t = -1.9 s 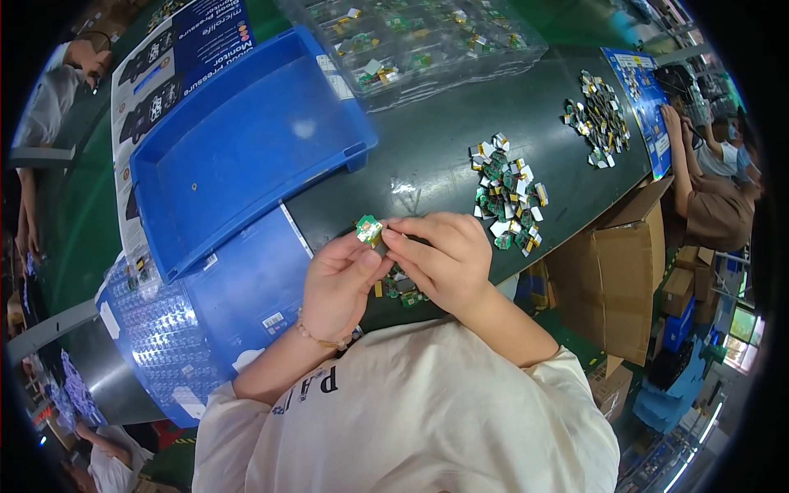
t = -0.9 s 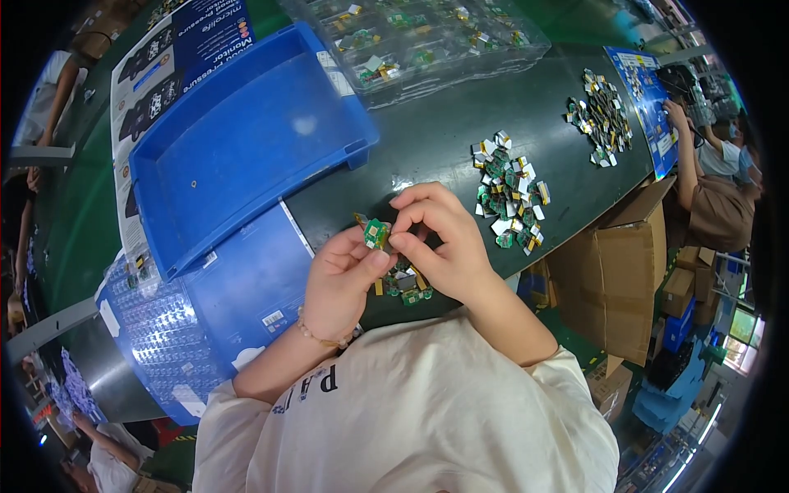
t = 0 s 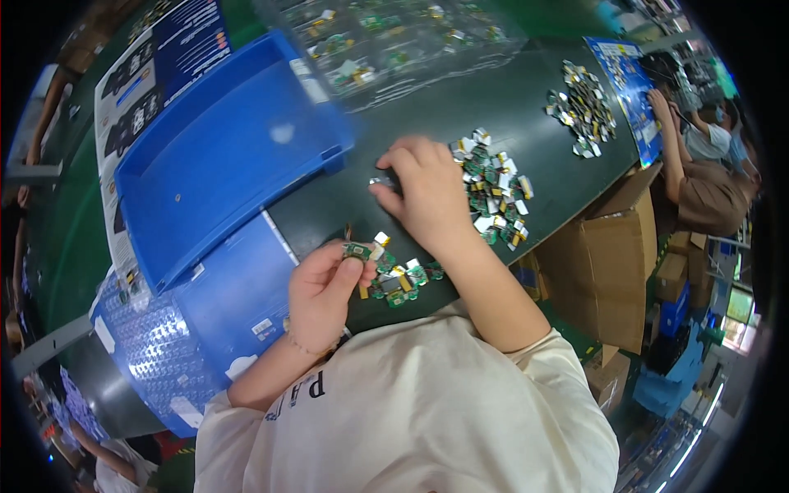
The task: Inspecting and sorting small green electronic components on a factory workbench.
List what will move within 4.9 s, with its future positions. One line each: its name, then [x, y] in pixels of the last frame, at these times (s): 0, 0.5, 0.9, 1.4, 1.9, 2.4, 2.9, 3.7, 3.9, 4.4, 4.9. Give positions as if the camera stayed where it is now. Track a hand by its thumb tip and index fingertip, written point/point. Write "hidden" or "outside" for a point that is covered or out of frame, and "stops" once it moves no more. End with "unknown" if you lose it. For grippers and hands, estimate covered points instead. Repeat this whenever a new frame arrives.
small green circuit board with battery: hidden hidden [503, 177] [375, 242] [371, 242] [368, 238] [342, 210] [383, 261] [396, 258] [405, 241] [402, 256]
left hand: [352, 259]/[364, 249] [371, 261]/[375, 259] [374, 264]/[378, 254] [376, 272]/[382, 254] [362, 251]/[367, 250] [365, 258]/[363, 243] [344, 236]/[339, 217] [371, 272]/[370, 255] [378, 270]/[377, 245] [387, 258]/[383, 245] [381, 261]/[391, 247]
right hand: [384, 189]/[390, 166] [507, 182]/[508, 167] [502, 186]/[508, 165] [398, 247]/[395, 221] [390, 244]/[384, 226] [380, 246]/[374, 231] [367, 195]/[369, 188] [397, 263]/[389, 250] [408, 262]/[411, 250] [413, 254]/[423, 253] [404, 261]/[413, 251]

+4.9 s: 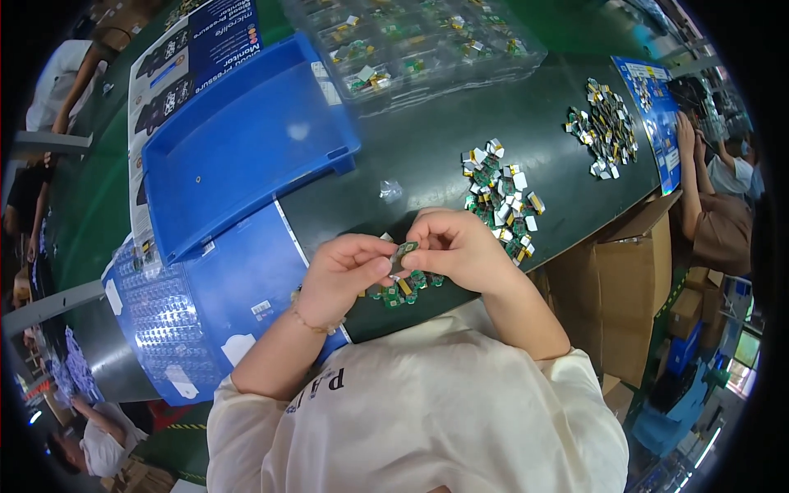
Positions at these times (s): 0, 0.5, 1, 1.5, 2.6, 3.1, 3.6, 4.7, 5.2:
small green circuit board with battery: [402, 256] [398, 242] [394, 243] [391, 244] [367, 226] [376, 232] [343, 222] hidden hidden
small green circuit board with battery: hidden hidden hidden hidden hidden hidden hidden [515, 188] [361, 223]
left hand: [381, 259]/[393, 247] [370, 248]/[388, 241] [366, 245]/[383, 236] [365, 244]/[383, 236] [355, 247]/[365, 231] [366, 253]/[370, 230] [328, 233]/[342, 221] [384, 269]/[388, 264] [363, 246]/[376, 234]
right hand: [403, 262]/[413, 253] [394, 252]/[401, 250] [394, 252]/[405, 249] [392, 250]/[407, 246] [384, 244]/[391, 231] [387, 238]/[392, 231] [402, 189]/[405, 179] [517, 190]/[520, 180] [380, 232]/[370, 217]

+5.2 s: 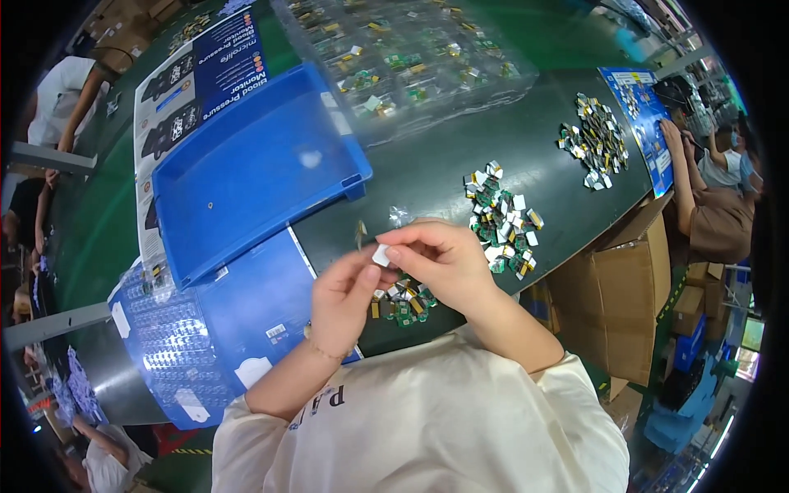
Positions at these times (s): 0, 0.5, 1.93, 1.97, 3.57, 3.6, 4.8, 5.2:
small green circuit board with battery: [374, 246] [369, 253] [363, 248] [364, 251] [399, 269] stops
left hand: [376, 268]/[387, 256] [363, 263]/[367, 258] [343, 252]/[354, 252] [346, 255]/[356, 255] [373, 265]/[390, 261] stops
right hand: [392, 254]/[383, 240] [384, 256]/[377, 241] [350, 185]/[336, 174] [354, 195]/[339, 184] [401, 274]/[414, 267] [401, 275]/[414, 267] unknown

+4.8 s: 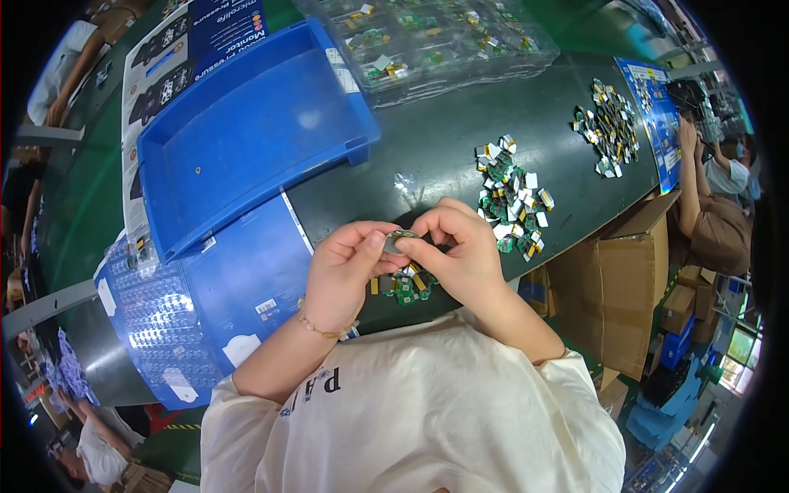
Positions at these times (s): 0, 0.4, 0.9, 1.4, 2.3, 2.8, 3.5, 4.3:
small green circuit board with battery: [401, 239] [399, 239] [406, 237] [399, 221] [403, 231] [385, 216] [380, 215] [390, 222]
left hand: [375, 233]/[393, 230] [377, 233]/[395, 230] [396, 254]/[397, 241] [383, 241]/[397, 230] [393, 255]/[395, 236] [375, 238]/[385, 221] [367, 240]/[381, 223] [385, 244]/[385, 230]

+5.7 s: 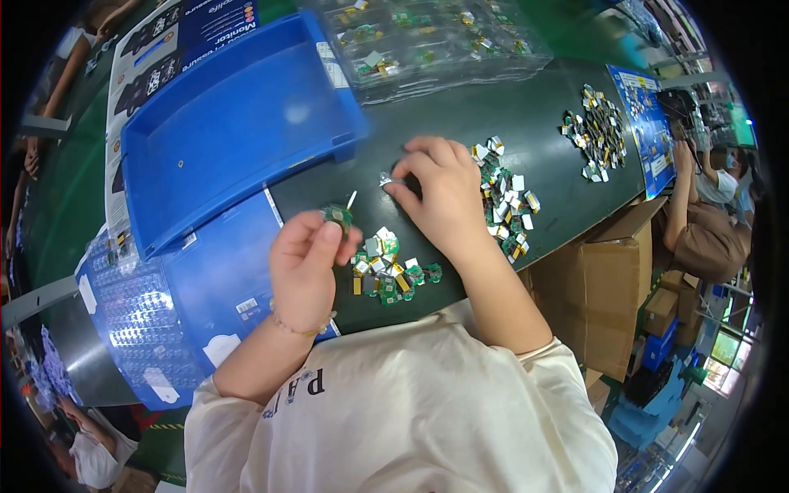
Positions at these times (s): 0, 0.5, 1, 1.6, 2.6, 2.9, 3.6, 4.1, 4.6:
small green circuit board with battery: hidden hidden [510, 155] [429, 222] [385, 234] [379, 236] [369, 231] [378, 229] [354, 215]
left hand: [331, 229]/[336, 222] [385, 260]/[379, 256] [378, 262]/[374, 259] [389, 268]/[398, 255] [374, 246]/[376, 234] [376, 251]/[375, 245] [372, 243]/[379, 233] [371, 244]/[377, 227] [343, 228]/[362, 207]
right hand: [398, 187]/[406, 169] [512, 154]/[492, 136] [509, 161]/[513, 146] [435, 228]/[443, 193] [400, 241]/[398, 214] [396, 239]/[400, 226] [383, 258]/[384, 235] [389, 251]/[395, 236] [380, 185]/[384, 181]

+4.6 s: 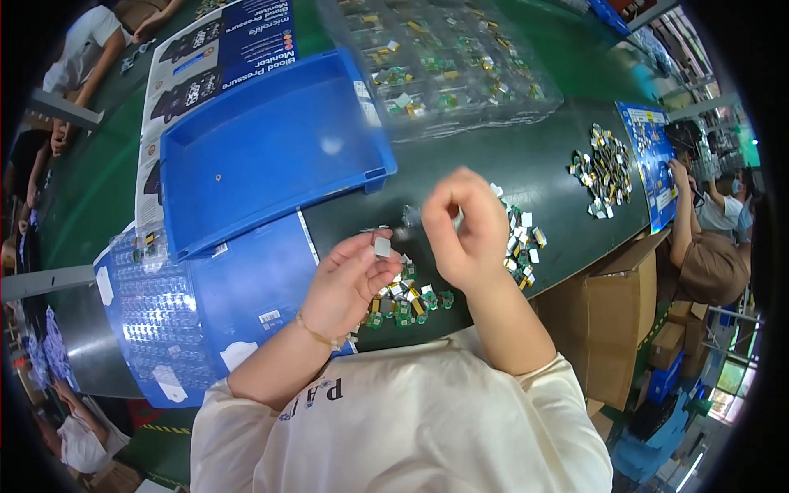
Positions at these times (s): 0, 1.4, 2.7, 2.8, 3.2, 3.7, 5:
small green circuit board with battery: [381, 243] [413, 270] [411, 264] [410, 263] [408, 263] [404, 265] [402, 253]
left hand: [369, 253]/[388, 236] [396, 272]/[407, 254] [384, 267]/[401, 260] [384, 266]/[400, 259] [384, 264]/[396, 263] [381, 263]/[390, 268] [388, 272]/[395, 259]
right hand: [409, 218]/[413, 215] [420, 272]/[424, 268] [412, 268]/[423, 267] [411, 267]/[422, 266] [411, 266]/[424, 265] [410, 266]/[427, 266] [418, 262]/[425, 254]

